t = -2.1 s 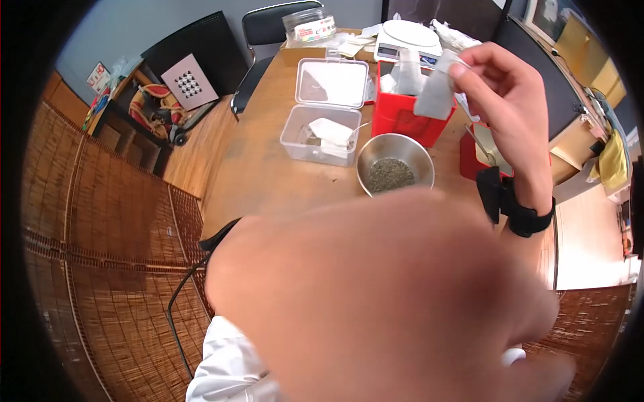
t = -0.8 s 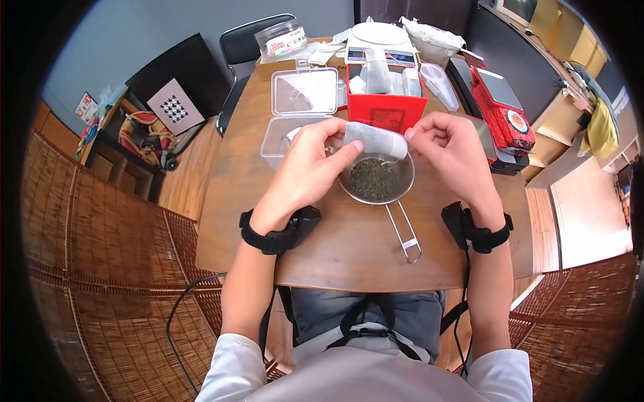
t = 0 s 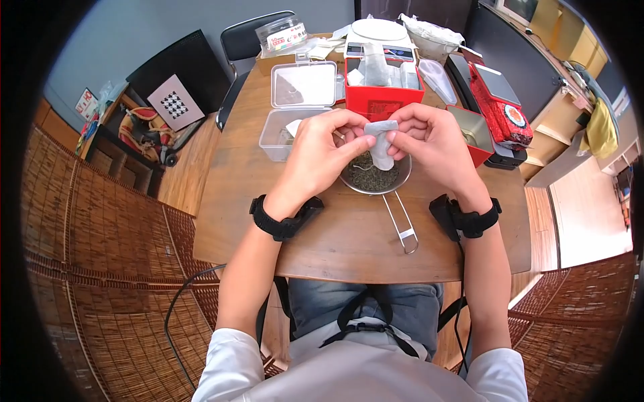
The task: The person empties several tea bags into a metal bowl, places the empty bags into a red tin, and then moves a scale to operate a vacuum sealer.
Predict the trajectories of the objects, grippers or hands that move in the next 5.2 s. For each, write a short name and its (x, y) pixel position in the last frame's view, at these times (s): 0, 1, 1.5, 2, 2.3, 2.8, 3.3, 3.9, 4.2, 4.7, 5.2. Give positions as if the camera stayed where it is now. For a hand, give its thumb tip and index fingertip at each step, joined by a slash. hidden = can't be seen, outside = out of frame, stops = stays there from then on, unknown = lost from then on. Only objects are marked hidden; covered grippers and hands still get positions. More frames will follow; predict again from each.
white tea bag: (381, 143) (376, 142) (373, 144) (377, 147) (378, 146) (384, 141) (335, 105) (287, 139) stops
white tea bag: (374, 66) (374, 66) (374, 66) (374, 66) (374, 66) (374, 66) (374, 66) (374, 66) (374, 66) (402, 53) (424, 98)
left hand: (370, 142)/(366, 132) (361, 135)/(359, 131) (365, 132)/(364, 129) (366, 134)/(365, 131) (368, 135)/(367, 132) (370, 140)/(369, 134) (318, 102)/(320, 104) (305, 92)/(311, 100) (368, 58)/(371, 55) (390, 25)/(395, 32) (397, 69)/(411, 61)
right hand: (388, 135)/(387, 127) (389, 137)/(391, 131) (391, 139)/(395, 132) (398, 149)/(387, 123) (392, 141)/(388, 122) (400, 128)/(400, 127) (406, 120)/(405, 121) (415, 117)/(416, 119) (423, 114)/(422, 116) (433, 109)/(433, 109) (433, 113)/(421, 97)

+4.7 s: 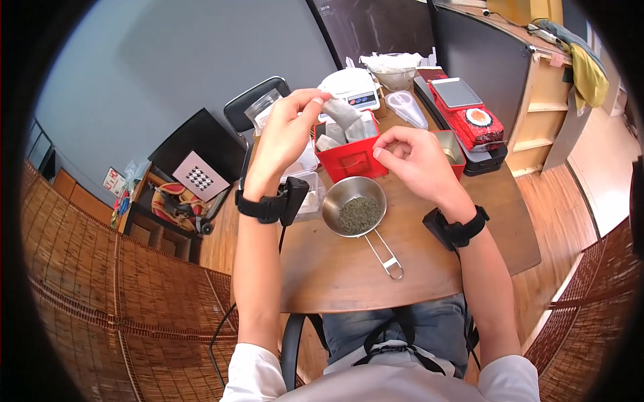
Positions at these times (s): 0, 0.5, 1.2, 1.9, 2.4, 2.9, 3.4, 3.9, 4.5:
white tea bag: (342, 114) (357, 152) (364, 176) (364, 182) (364, 184) (367, 182) (370, 180) (370, 183) (364, 189)
left hand: (318, 99)/(330, 99) (313, 149)/(329, 133) (289, 155)/(302, 159) (306, 162)/(312, 167) (307, 166)/(314, 169) (313, 168)/(319, 172) (318, 170)/(323, 173) (349, 184)/(350, 179) (354, 187)/(350, 181)
right hand: (378, 153)/(381, 152) (364, 164)/(360, 150) (370, 178)/(369, 165) (371, 187)/(371, 175) (367, 187)/(364, 178) (364, 184)/(363, 176) (366, 182)/(367, 173) (365, 188)/(368, 176) (363, 189)/(362, 177)

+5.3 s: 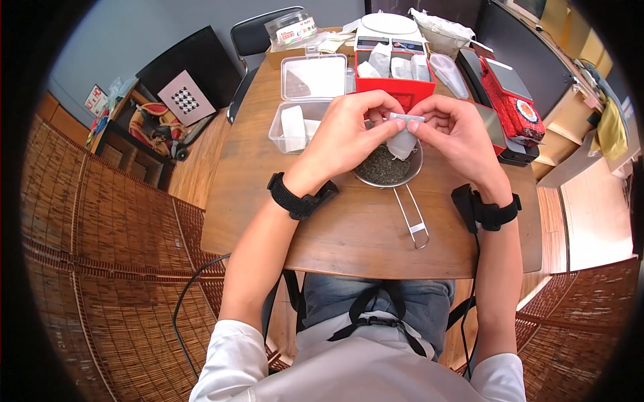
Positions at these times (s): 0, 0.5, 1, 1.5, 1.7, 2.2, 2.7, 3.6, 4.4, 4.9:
white tea bag: (402, 136) (401, 139) (405, 136) (402, 139) (405, 134) (402, 130) (405, 134) (400, 124) (398, 125) (394, 124)
left hand: (401, 127)/(395, 117) (397, 121)/(393, 117) (400, 122)/(396, 114) (403, 128)/(396, 126) (398, 117)/(398, 113) (394, 119)/(391, 117) (401, 121)/(396, 117) (390, 115)/(387, 111) stops
right hand: (410, 125)/(410, 122) (409, 127)/(409, 121) (415, 122)/(416, 115) (410, 123)/(416, 110) (416, 118)/(424, 108) (413, 120)/(411, 115) (414, 125)/(410, 117) (419, 128)/(419, 123) (419, 128)/(407, 94) (416, 130)/(408, 101)

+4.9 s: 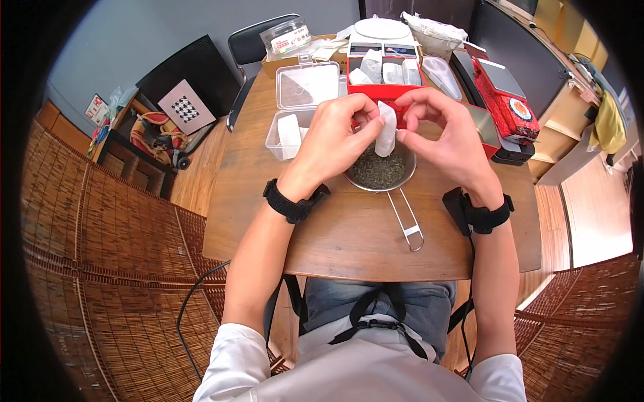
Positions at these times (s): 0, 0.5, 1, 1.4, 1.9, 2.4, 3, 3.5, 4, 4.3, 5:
white tea bag: (385, 130) (387, 128) (389, 135) (386, 128) (320, 92) (311, 131) stops
white tea bag: (358, 77) (358, 77) (358, 77) (358, 77) (358, 77) (358, 77) hidden hidden (411, 80) (405, 118) (401, 120)
left hand: (381, 120)/(374, 119) (379, 124)/(376, 121) (383, 135)/(382, 129) (380, 125)/(378, 123) (304, 83)/(306, 82) (311, 91)/(312, 85) (371, 82)/(359, 87) (375, 75)/(358, 81) (394, 50)/(396, 64) (382, 83)/(394, 68) (385, 118)/(391, 109)
right hand: (407, 135)/(398, 107) (419, 133)/(400, 93) (413, 143)/(395, 107) (413, 133)/(401, 103) (415, 130)/(408, 105) (419, 126)/(413, 105) (426, 123)/(422, 105) (429, 121)/(426, 105) (422, 110)/(429, 70) (412, 124)/(404, 99) (404, 127)/(399, 116)

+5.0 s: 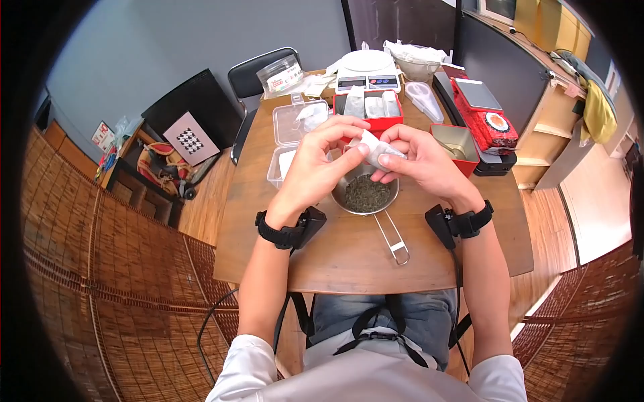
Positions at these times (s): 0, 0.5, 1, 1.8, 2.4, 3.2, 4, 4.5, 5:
white tea bag: (377, 151) (378, 152) (376, 144) (383, 155) (385, 160) (381, 172) (382, 169) (375, 178) (373, 169)
left hand: (363, 151)/(368, 143) (357, 156)/(365, 142) (342, 156)/(353, 135) (345, 140)/(355, 126) (351, 144)/(358, 136) (359, 152)/(366, 143) (364, 159)/(369, 150) (378, 166)/(379, 155) (370, 158)/(369, 147)
right hand: (380, 157)/(376, 147) (380, 155)/(380, 151) (381, 150)/(379, 146) (388, 140)/(386, 130) (388, 152)/(394, 149) (383, 170)/(390, 159) (394, 168)/(390, 158) (377, 168)/(386, 154) (381, 156)/(383, 145)

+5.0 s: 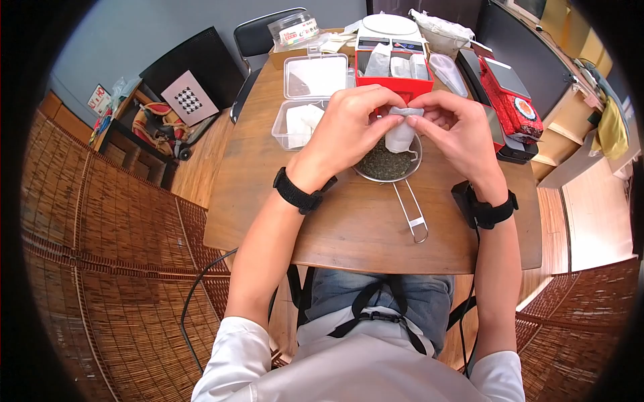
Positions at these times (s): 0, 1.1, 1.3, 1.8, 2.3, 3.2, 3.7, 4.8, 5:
left hand: (400, 119)/(400, 106) (395, 117)/(393, 106) (393, 109)/(386, 101) (391, 112)/(389, 106) (393, 115)/(391, 111) (391, 109)/(388, 105) (394, 116)/(390, 110) (394, 127)/(389, 116) (398, 128)/(392, 118)
right hand: (411, 119)/(414, 107) (407, 125)/(411, 115) (409, 120)/(417, 111) (405, 125)/(401, 104) (406, 123)/(407, 119) (414, 124)/(424, 124) (413, 121)/(419, 118) (415, 115)/(410, 106) (418, 110)/(412, 101)

